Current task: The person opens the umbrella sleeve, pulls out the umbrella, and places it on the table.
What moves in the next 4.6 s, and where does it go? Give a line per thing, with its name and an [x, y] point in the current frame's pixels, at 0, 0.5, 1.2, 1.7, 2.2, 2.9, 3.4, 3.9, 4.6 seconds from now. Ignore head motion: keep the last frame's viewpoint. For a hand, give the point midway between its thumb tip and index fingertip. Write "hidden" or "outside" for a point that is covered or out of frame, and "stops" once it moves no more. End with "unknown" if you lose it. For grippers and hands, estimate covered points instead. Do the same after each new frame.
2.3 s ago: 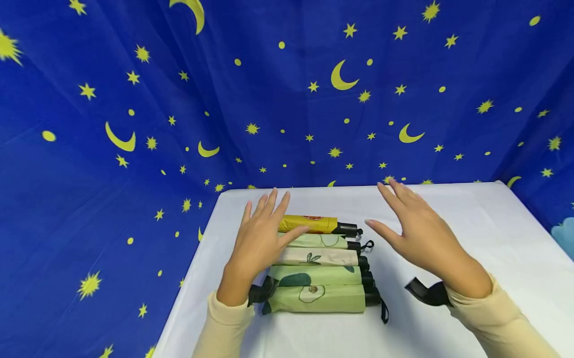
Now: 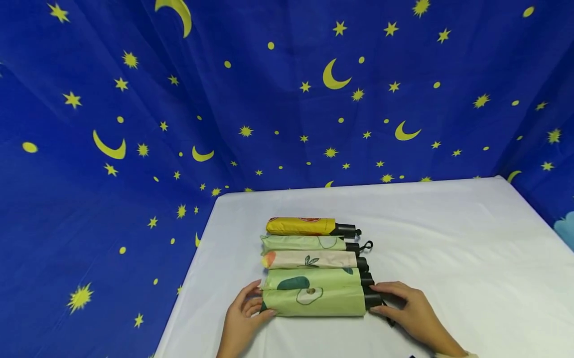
green avocado-print sleeve: [314, 302] [314, 301] [317, 288] [318, 281] [320, 281] [318, 282] [315, 280] [309, 282] [302, 284]
black umbrella with green striped tip: [326, 301] [326, 300] [331, 287] [333, 280] [336, 280] [339, 280] [345, 280] [352, 281] [359, 283]
left hand: [265, 296] [263, 297] [267, 285] [266, 276] [268, 279] [266, 280] [258, 277] [250, 280] [243, 284]
right hand: [369, 299] [373, 294] [385, 279] [383, 269] [387, 268] [396, 268] [402, 268] [408, 269] [415, 271]

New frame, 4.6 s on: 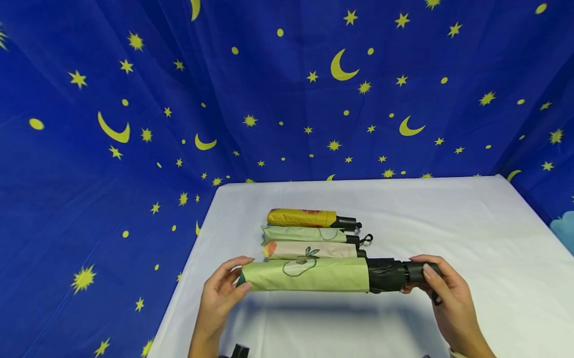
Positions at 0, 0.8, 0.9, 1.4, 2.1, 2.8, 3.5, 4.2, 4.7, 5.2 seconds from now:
green avocado-print sleeve: [304, 274] [296, 278] [294, 278] [291, 280] [282, 278] [265, 293] [276, 302] stops
black umbrella with green striped tip: [361, 274] [369, 277] [370, 277] [373, 279] [388, 279] [413, 295] [403, 300] [397, 297] stops
left hand: [246, 273] [237, 274] [235, 275] [230, 276] [222, 276] [212, 289] [231, 296] [260, 263] [274, 269] [276, 270]
right hand: [416, 264] [424, 265] [425, 265] [430, 266] [447, 268] [472, 286] [451, 302] [390, 269] [366, 272] [363, 274]

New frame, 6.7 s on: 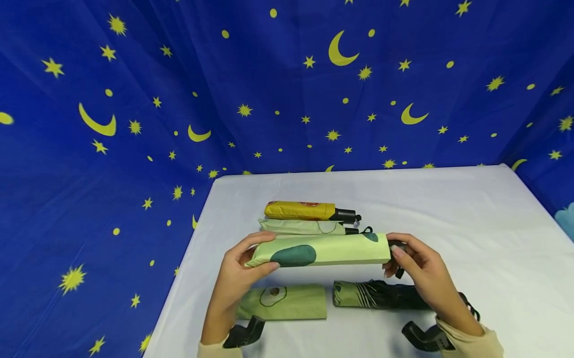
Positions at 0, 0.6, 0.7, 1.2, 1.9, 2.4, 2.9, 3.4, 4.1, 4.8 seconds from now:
green sleeve with dark green spots: [319, 251] [319, 249] [319, 249] [314, 249] [309, 251] [304, 251] [302, 252] [297, 255] [288, 258] [275, 263]
black umbrella with orange patterned tip: [335, 250] [341, 247] [343, 247] [349, 246] [360, 247] [366, 248] [374, 249] [379, 250] [391, 253] [404, 258]
left hand: [272, 252] [268, 254] [268, 254] [263, 252] [258, 252] [253, 254] [251, 254] [246, 256] [237, 257] [233, 257]
right hand: [388, 244] [396, 237] [398, 238] [409, 237] [423, 237] [428, 237] [435, 239] [440, 241] [451, 243] [459, 251]

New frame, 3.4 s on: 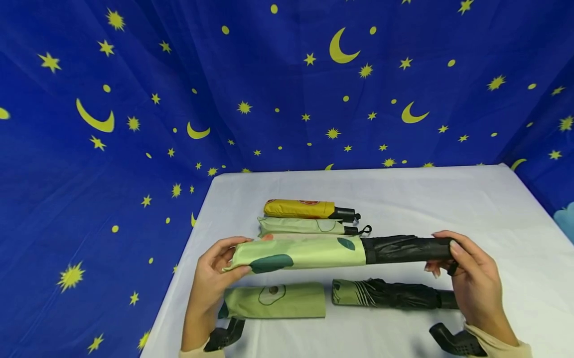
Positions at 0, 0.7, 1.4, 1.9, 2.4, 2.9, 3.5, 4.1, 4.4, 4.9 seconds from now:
green sleeve with dark green spots: [297, 254] [288, 256] [275, 261] [285, 268] stops
black umbrella with orange patterned tip: [379, 250] [392, 252] [405, 257] [396, 266] [390, 269] stops
cream peach-print sleeve: hidden [308, 242] [308, 242] [308, 242] [308, 242] [308, 242] [308, 243] [309, 224] [311, 232] [314, 242]
black umbrella with yellow tip: hidden hidden [316, 243] [316, 243] [316, 243] [316, 243] [317, 243] [321, 225] [324, 233] [328, 243]
left hand: [245, 255] [236, 255] [232, 256] [249, 263] [249, 251] [271, 239] [271, 242] [259, 225] [258, 230] [268, 244]
right hand: [440, 240] [450, 242] [458, 251] [438, 257] [432, 265] [365, 247] [357, 246] [373, 223] [381, 231] [379, 236]

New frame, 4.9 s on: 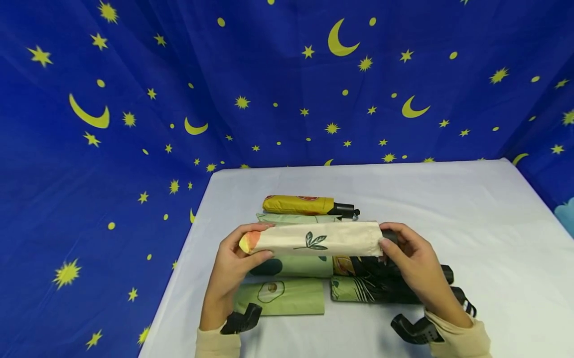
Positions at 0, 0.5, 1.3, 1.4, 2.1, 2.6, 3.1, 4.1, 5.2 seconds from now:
cream peach-print sleeve: [311, 240] [310, 243] [311, 241] [310, 241] [303, 241] [300, 240] [296, 239] [290, 241] [272, 239]
black umbrella with yellow tip: [326, 240] [332, 242] [350, 240] [352, 240] [367, 240] [371, 240] [377, 238] [383, 239] [399, 237]
left hand: [266, 241] [264, 246] [253, 242] [251, 241] [245, 243] [243, 240] [240, 240] [233, 240] [219, 238]
right hand: [378, 233] [382, 237] [402, 231] [404, 231] [419, 230] [423, 229] [430, 228] [435, 228] [453, 228]

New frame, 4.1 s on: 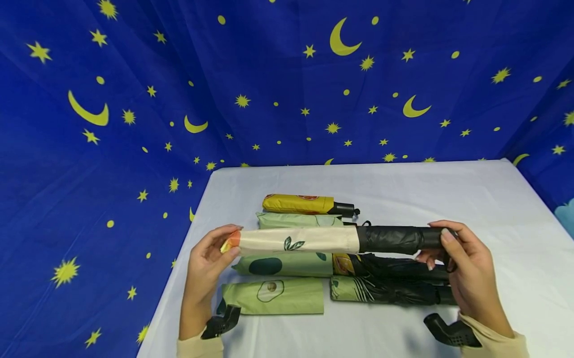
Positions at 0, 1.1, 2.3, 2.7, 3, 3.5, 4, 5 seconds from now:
cream peach-print sleeve: [291, 241] [272, 238] [286, 240] stops
black umbrella with yellow tip: [383, 239] [399, 237] [380, 245] stops
umbrella in pale green sleeve: [308, 220] [308, 220] [308, 220] [308, 220] [308, 220] [306, 220] [313, 209] [318, 193]
left hand: [233, 239] [219, 237] [243, 230] [253, 212] [264, 209] [269, 218] [271, 209] [261, 193]
right hand: [436, 229] [453, 229] [430, 242] [407, 224] [358, 222] [349, 224] [361, 209] [387, 183]

